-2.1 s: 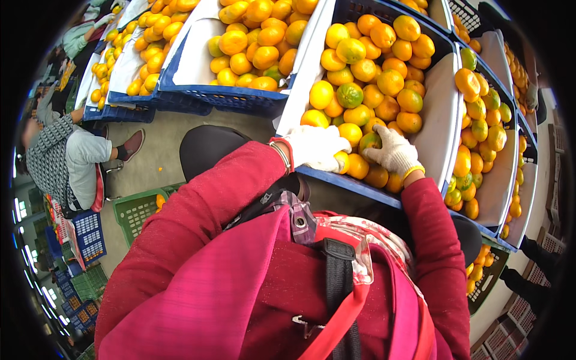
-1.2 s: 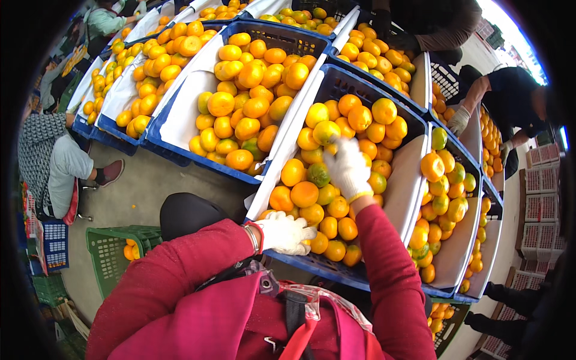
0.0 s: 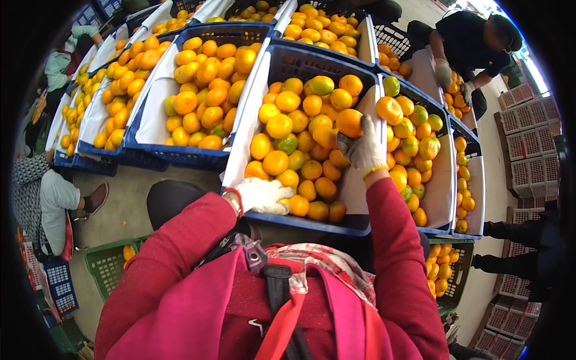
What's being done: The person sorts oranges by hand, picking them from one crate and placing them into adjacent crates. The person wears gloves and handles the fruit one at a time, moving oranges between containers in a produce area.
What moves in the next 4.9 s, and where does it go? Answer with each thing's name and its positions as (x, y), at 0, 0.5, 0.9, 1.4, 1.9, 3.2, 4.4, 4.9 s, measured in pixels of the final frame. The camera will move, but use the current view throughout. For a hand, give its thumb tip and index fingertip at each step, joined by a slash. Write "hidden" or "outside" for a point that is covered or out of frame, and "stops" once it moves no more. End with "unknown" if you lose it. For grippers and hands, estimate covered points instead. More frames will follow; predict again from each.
deep orange mandarin: (350, 122) (322, 189) (298, 204) (308, 212) (309, 212) hidden hidden hidden
left hand: (285, 211)/(288, 195) (290, 207)/(286, 197) (292, 214)/(285, 199) (307, 220)/(308, 201) (305, 222)/(307, 203) (324, 222)/(327, 203) (333, 222)/(328, 207) (337, 220)/(337, 206)
right hand: (368, 116)/(349, 120) (330, 173)/(322, 178) (291, 216)/(310, 200) (321, 187)/(322, 174) (312, 113)/(311, 98) (334, 212)/(337, 199) (346, 215)/(341, 196) (351, 214)/(349, 197)

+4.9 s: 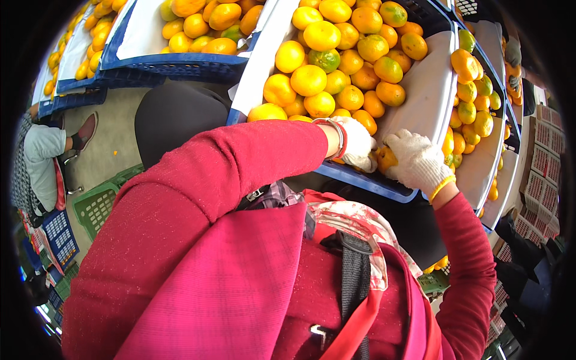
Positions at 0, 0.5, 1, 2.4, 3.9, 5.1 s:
left hand: (372, 168)/(372, 149) (366, 169)/(361, 149) (353, 159)/(348, 141) (323, 62)/(320, 53) (309, 111)/(320, 83) (296, 101)/(317, 89)
right hand: (390, 166)/(392, 145) (382, 165)/(384, 154) (387, 124)/(391, 107) (363, 106)/(373, 89) (348, 34)/(357, 19) (325, 89)/(325, 80)

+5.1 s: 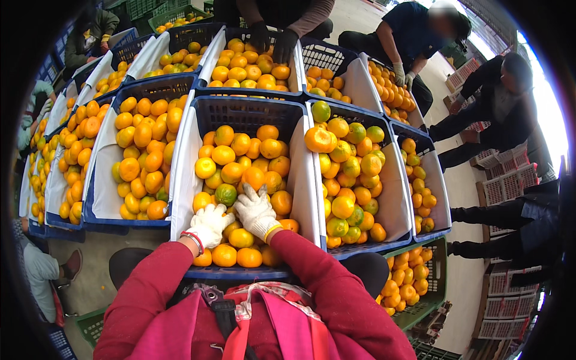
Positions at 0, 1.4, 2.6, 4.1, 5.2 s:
large orange mandarin: hidden hidden (245, 165) (266, 187) (266, 187)
left hand: (219, 232)/(231, 218) (216, 236)/(212, 227) (244, 194)/(230, 188) (163, 304)/(164, 291) (181, 347)/(179, 346)
right hand: (239, 213)/(237, 206) (242, 198)/(243, 182) (241, 172)/(251, 151) (259, 254)/(255, 233) (269, 334)/(248, 315)

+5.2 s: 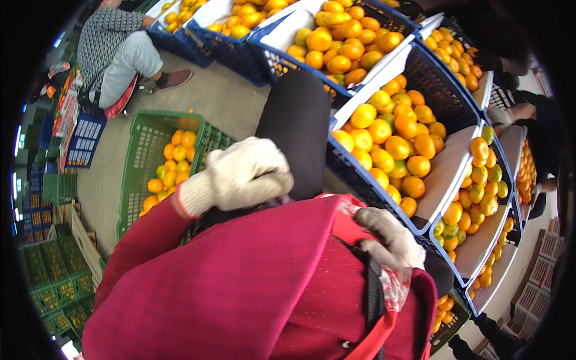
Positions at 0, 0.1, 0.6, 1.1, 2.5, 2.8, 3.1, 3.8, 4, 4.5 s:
plump yellow-orange mandarin: hidden hidden hidden hidden (411, 110) (377, 152) (381, 182) hidden hidden hidden
left hand: (274, 191)/(272, 188) (252, 188)/(252, 184) (401, 62)/(402, 61) (423, 128)/(425, 117) (423, 110)/(412, 97) (406, 123)/(399, 121) (400, 100)/(393, 93) (393, 104)/(390, 94) (396, 107)/(396, 99) (397, 108)/(392, 102)
right hand: (360, 249)/(357, 218) (339, 227)/(330, 204) (444, 130)/(448, 130) (426, 130)/(433, 126) (427, 115)/(425, 129) (410, 154)/(416, 152) (409, 96)/(417, 101) (401, 111)/(409, 111) (410, 109)/(422, 111) (400, 86)/(399, 76)

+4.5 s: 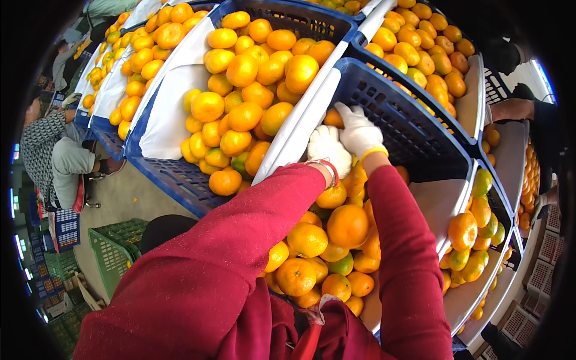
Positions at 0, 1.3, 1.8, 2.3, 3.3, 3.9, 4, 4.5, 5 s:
greenish-yellow mandarin: hidden hidden hidden (340, 152) (361, 136) (361, 138) (357, 138) stops
left hand: (343, 154)/(337, 143) (342, 158)/(331, 142) (343, 152)/(331, 138) (339, 129)/(336, 126) (344, 122)/(341, 120) (347, 126)/(350, 121) (346, 125)/(348, 120) (343, 124)/(342, 120) (341, 125)/(344, 118)
right hand: (342, 123)/(341, 104) (349, 126)/(348, 125) (342, 130)/(343, 126) (346, 148)/(353, 139) (350, 132)/(375, 146) (355, 140)/(377, 142) (366, 139)/(379, 138) (358, 142)/(373, 143) (362, 143)/(378, 141)

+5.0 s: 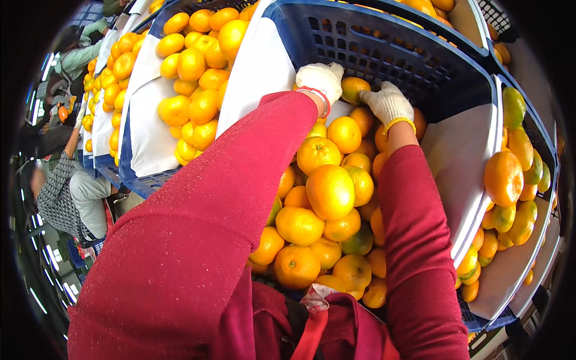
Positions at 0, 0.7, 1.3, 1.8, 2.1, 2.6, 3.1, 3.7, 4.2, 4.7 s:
dark orange mandarin: (418, 124) (418, 124) (418, 124) (418, 124) (418, 124) (418, 124) (418, 124) (406, 101) (386, 97) hidden
left hand: (330, 78)/(333, 69) (332, 87)/(334, 79) (340, 92)/(359, 83) (353, 92)/(360, 82) (365, 103)/(362, 79) (371, 122)/(365, 86) (383, 118)/(369, 89) (378, 109)/(372, 91) (375, 107)/(368, 88) (393, 89)/(391, 87)
right hand: (360, 92)/(381, 86) (348, 83)/(370, 83) (355, 92)/(367, 95) (365, 90)/(369, 91) (385, 129)/(407, 115) (373, 125)/(385, 105) (401, 122)/(405, 118) (405, 103)/(425, 102) (388, 104)/(395, 113) (397, 103)/(398, 106)

